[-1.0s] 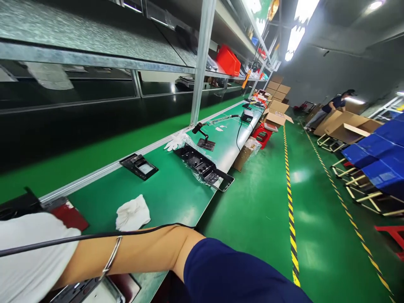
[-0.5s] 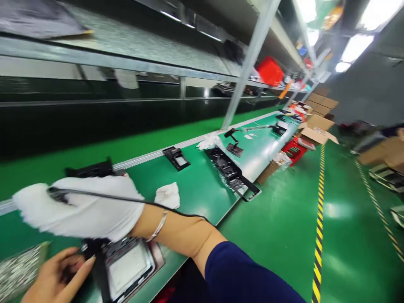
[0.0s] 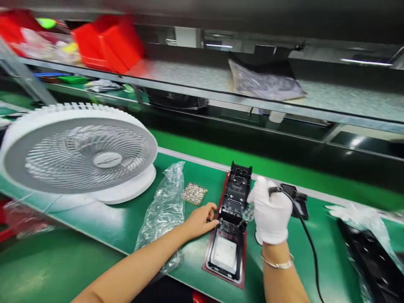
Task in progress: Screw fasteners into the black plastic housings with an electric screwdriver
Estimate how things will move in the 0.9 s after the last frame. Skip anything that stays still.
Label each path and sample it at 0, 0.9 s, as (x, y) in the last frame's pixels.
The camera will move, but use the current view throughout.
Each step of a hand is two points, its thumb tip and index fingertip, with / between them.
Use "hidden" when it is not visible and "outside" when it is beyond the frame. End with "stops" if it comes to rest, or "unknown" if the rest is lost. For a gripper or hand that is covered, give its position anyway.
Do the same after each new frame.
corded electric screwdriver: (262, 202) (253, 190)

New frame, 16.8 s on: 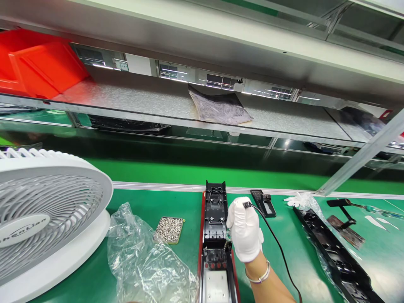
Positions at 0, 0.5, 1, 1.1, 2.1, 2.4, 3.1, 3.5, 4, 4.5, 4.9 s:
white desk fan: (43, 221) (43, 221) (43, 221) (43, 221) (43, 221) (6, 221) outside outside outside outside (1, 193)
right hand: (237, 200)/(232, 220) (238, 199)/(233, 217) (241, 194)/(237, 206) stops

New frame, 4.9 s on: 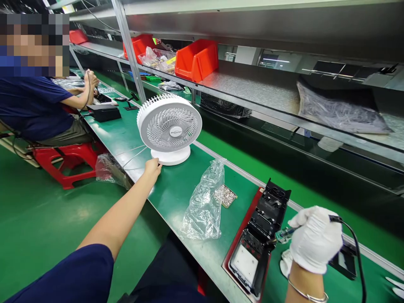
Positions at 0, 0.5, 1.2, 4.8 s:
left hand: (160, 151)/(159, 152) (211, 212)/(216, 214) outside (196, 159)/(198, 160)
right hand: (321, 207)/(306, 218) (320, 206)/(305, 219) (319, 209)/(297, 213) unknown

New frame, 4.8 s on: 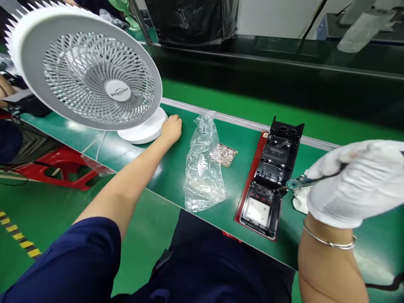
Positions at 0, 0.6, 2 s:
white desk fan: (96, 77) (84, 82) (45, 101)
left hand: (179, 124)/(183, 123) (164, 126)/(168, 126) (143, 145)/(147, 138)

